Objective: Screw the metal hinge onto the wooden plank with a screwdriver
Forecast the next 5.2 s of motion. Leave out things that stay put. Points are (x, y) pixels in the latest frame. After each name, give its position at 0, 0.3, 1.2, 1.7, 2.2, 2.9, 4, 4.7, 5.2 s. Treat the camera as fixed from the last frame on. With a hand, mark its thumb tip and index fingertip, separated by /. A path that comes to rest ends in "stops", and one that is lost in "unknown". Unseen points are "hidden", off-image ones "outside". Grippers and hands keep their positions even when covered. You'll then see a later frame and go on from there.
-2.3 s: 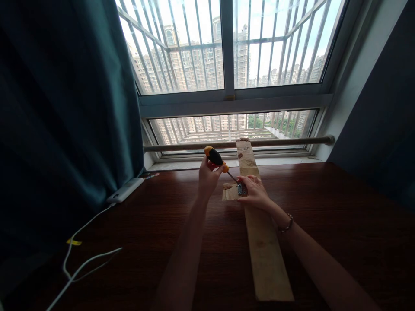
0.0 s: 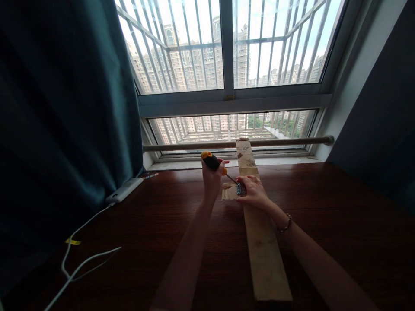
yellow and black screwdriver: (219, 168) (219, 167) (220, 168) (220, 167) (219, 167) (193, 166) (292, 264) (334, 234) (332, 232)
left hand: (224, 161)/(217, 159) (224, 161)/(218, 160) (228, 162)/(218, 161) (225, 164)/(214, 160) (224, 164)/(218, 160) (189, 164)/(182, 156) outside (250, 257)/(255, 236) (245, 247)/(243, 223)
right hand: (238, 200)/(237, 179) (238, 200)/(237, 180) (237, 199)/(237, 180) (238, 199)/(237, 180) (238, 199)/(237, 180) (238, 200)/(237, 180) (293, 260)/(281, 257) (327, 232)/(328, 229) (327, 231)/(329, 230)

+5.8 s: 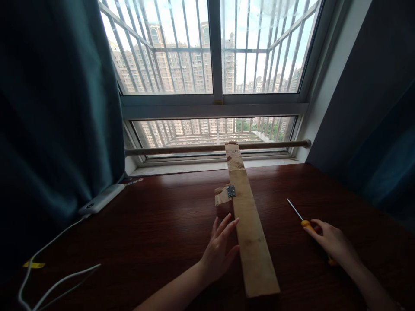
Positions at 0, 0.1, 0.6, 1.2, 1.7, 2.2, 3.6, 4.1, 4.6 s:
small wooden piece with metal hinge: (222, 196) (222, 196) (222, 196) (222, 196) (219, 193) (228, 185) (241, 185) stops
left hand: (235, 245)/(236, 222) (235, 243)/(236, 221) (217, 205)/(212, 202) (208, 194)/(215, 195) (203, 197)/(211, 196) (223, 204)/(228, 197) (241, 221)/(239, 201) (232, 206)/(232, 204) (236, 213)/(236, 205)
right hand: (306, 226)/(310, 223) (306, 226)/(311, 223) (259, 228)/(253, 221) (229, 215)/(223, 201) (229, 214)/(225, 199) (238, 200)/(232, 193) (252, 191)/(261, 202) (277, 252)/(274, 243) unknown

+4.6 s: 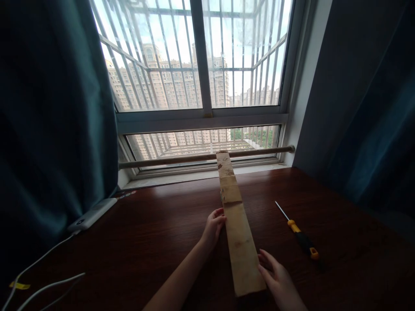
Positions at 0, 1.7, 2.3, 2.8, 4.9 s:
long wooden plank: (237, 222) (309, 214) (308, 204) (308, 204) (296, 204)
small wooden piece with metal hinge: (231, 194) (291, 185) (294, 179) (292, 179) (288, 184)
left hand: (226, 217)/(225, 210) (299, 213)/(296, 202) (297, 199)/(296, 192) (297, 200)/(296, 193) (215, 263)/(216, 237)

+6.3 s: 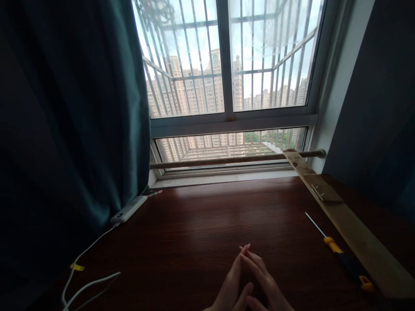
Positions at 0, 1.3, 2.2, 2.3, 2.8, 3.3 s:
left hand: (247, 287)/(243, 250) (248, 288)/(244, 252) (247, 287)/(244, 251) (248, 287)/(244, 251) (251, 299)/(246, 253) outside/(270, 290)
right hand: (252, 302)/(244, 258) (250, 298)/(243, 259) (249, 296)/(244, 259) (249, 296)/(244, 259) (252, 307)/(242, 264) outside/(233, 295)

